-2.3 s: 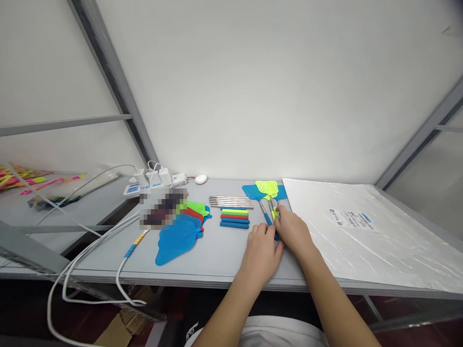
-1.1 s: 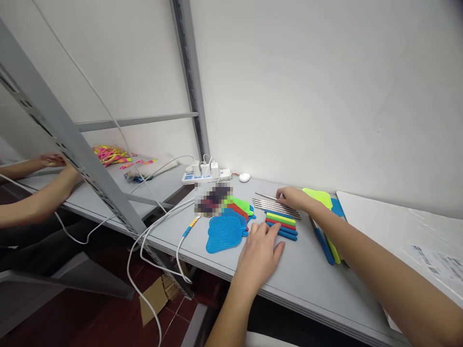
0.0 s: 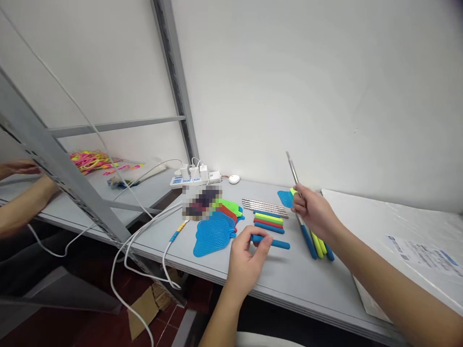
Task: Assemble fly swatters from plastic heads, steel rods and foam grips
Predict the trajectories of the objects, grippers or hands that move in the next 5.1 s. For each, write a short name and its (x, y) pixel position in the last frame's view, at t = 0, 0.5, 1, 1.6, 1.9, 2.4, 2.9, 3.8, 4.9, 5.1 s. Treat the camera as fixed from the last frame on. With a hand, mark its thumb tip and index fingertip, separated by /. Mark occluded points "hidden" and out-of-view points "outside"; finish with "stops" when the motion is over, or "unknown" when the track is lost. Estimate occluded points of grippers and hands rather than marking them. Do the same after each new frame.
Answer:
telescopic steel rod: (294, 175) (371, 216) (361, 233) (374, 261) (369, 297) (351, 282) (374, 255) hidden hidden hidden
blue foam grip: (271, 242) (288, 266) (289, 271) (300, 288) (298, 281) (289, 282) (303, 262) hidden hidden hidden
left hand: (269, 236)/(268, 239) (305, 267)/(306, 273) (309, 272)/(317, 275) (320, 279)/(321, 266) (259, 231)/(290, 240) (256, 234)/(282, 253) (291, 253)/(290, 261) (335, 225)/(340, 247) (329, 232)/(335, 249) (318, 230)/(326, 243)
right hand: (298, 186)/(291, 192) (345, 227)/(331, 234) (316, 253)/(314, 268) (388, 229)/(365, 248) (378, 267)/(362, 298) (353, 252)/(356, 293) (363, 224)/(368, 266) (300, 223)/(284, 226) (297, 231)/(283, 232) (290, 231)/(276, 229)

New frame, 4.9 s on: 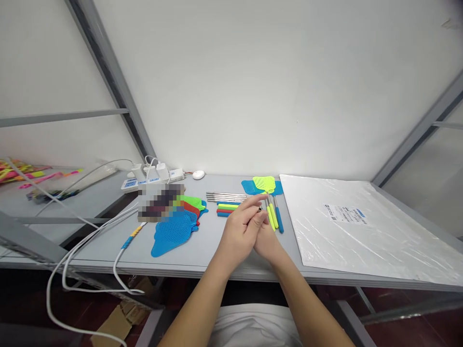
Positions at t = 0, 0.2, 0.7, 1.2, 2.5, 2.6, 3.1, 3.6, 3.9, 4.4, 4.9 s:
telescopic steel rod: hidden hidden (221, 232) (229, 223) (236, 244) (236, 244) (239, 240) (245, 240) (243, 247) (241, 240) (247, 248)
blue foam grip: hidden hidden (237, 241) (245, 238) (259, 254) (260, 255) (262, 248) (262, 247) (263, 246) (264, 245) hidden
blue mesh swatter head: (172, 235) (172, 235) (173, 232) (180, 216) (178, 223) (179, 223) (185, 222) (196, 221) (194, 223) (193, 229) (201, 229)
left hand: (264, 210)/(271, 223) (255, 210)/(264, 220) (190, 241)/(170, 215) (172, 229)/(183, 212) (198, 225)/(204, 217) (201, 226)/(206, 217) (209, 226)/(212, 219) (218, 230)/(223, 220) (217, 233)/(222, 221) (213, 228)/(213, 220) (224, 237)/(237, 234)
right hand: (247, 215)/(236, 218) (238, 216)/(228, 216) (228, 239)/(228, 239) (232, 233)/(233, 236) (246, 247)/(240, 248) (245, 248)/(239, 248) (250, 247)/(247, 240) (253, 249)/(249, 244) (250, 253)/(246, 263) (256, 245)/(255, 244) (252, 252)/(262, 268)

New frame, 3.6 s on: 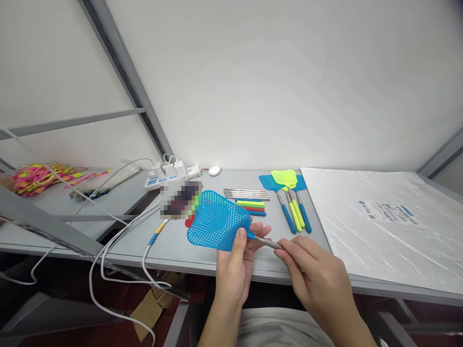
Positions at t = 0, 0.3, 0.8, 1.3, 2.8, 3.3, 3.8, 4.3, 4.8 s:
telescopic steel rod: (272, 244) (270, 252) (266, 241) (275, 253) (277, 251) (265, 246) (262, 252) (265, 248) (264, 254)
blue mesh swatter head: (218, 222) (216, 225) (214, 230) (223, 231) (229, 222) (216, 222) stops
left hand: (241, 231)/(246, 221) (241, 235)/(245, 221) (235, 229)/(233, 219) (248, 239)/(262, 236) (245, 241)/(258, 234) (243, 235)/(249, 232) (243, 239)/(250, 240) (234, 239)/(249, 231) (233, 234)/(242, 229)
right hand: (282, 254)/(276, 248) (278, 259)/(274, 268) (283, 248)/(280, 246) (280, 257)/(292, 275) (269, 254)/(265, 257) (273, 253)/(267, 254) (268, 253)/(279, 275) (271, 253)/(271, 266) (263, 259)/(258, 258)

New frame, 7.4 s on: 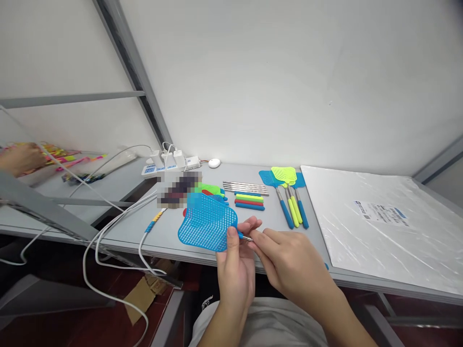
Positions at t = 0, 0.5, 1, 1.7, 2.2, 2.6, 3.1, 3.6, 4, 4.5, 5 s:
telescopic steel rod: (250, 240) (242, 234) (259, 229) (281, 242) (282, 240) (306, 231) (312, 239) (337, 247) (352, 276) (354, 264) (281, 239)
blue foam grip: hidden hidden hidden (363, 254) (379, 258) (412, 243) (448, 262) outside (457, 277) (439, 271) (423, 266)
blue mesh swatter head: (208, 224) (195, 223) (177, 221) (193, 232) (182, 227) (190, 217) (183, 219) (195, 210) (216, 216) (205, 220) (127, 217)
left hand: (231, 228)/(247, 227) (226, 228)/(242, 227) (208, 221)/(225, 216) (236, 233)/(253, 230) (230, 230)/(245, 231) (231, 222)/(242, 218) (224, 221)/(235, 222) (206, 219)/(221, 211) (231, 221)/(236, 216) (230, 226)/(239, 224) (176, 218)/(189, 217)
right hand: (257, 245)/(253, 249) (246, 240)/(243, 236) (280, 235)/(284, 244) (293, 248)/(298, 254) (309, 249)/(316, 256) (328, 242)/(331, 238) (296, 243)/(302, 247) unknown

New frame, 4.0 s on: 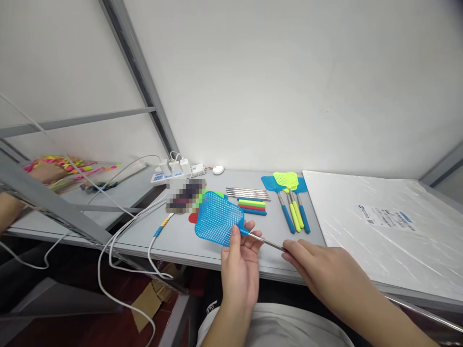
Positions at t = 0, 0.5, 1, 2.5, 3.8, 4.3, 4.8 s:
telescopic steel rod: (347, 278) (349, 265) (280, 242) (226, 221) (255, 218) (261, 227) (304, 238)
blue foam grip: (443, 277) (426, 272) (411, 267) (403, 253) (389, 260) (400, 254) (409, 266)
blue mesh swatter head: (218, 220) (209, 224) (141, 221) (89, 200) (136, 178) (140, 203) (216, 212)
left hand: (232, 224)/(237, 220) (232, 229)/(240, 228) (182, 222)/(194, 221) (245, 221)/(258, 222) (268, 214)/(275, 217) (182, 205)/(205, 200) (247, 219)/(265, 213)
right hand: (290, 257)/(288, 251) (284, 246)/(279, 256) (296, 248)/(304, 254) (366, 244)/(387, 255) (327, 242)/(345, 256) (338, 238)/(355, 253) (337, 243)/(360, 261)

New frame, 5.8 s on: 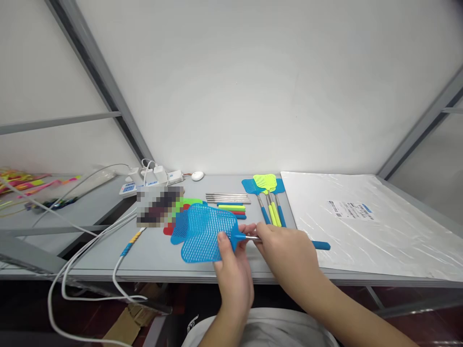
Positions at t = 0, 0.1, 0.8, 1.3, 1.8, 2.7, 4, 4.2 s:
telescopic steel rod: (257, 238) (246, 235) (248, 239) (269, 193) hidden hidden hidden hidden
blue foam grip: (311, 245) (295, 248) hidden hidden hidden hidden hidden hidden
blue mesh swatter head: (208, 234) (200, 222) (213, 207) (256, 175) (256, 178) (257, 185) stops
left hand: (221, 232)/(238, 227) (213, 225)/(228, 222) (227, 216)/(235, 215) (202, 217)/(208, 213) (207, 220)/(212, 216) (212, 221)/(217, 218) (224, 230)/(229, 226) (226, 232)/(229, 224)
right hand: (260, 238)/(260, 242) (251, 240)/(253, 243) (252, 247)/(257, 258) (268, 191)/(273, 202) unknown

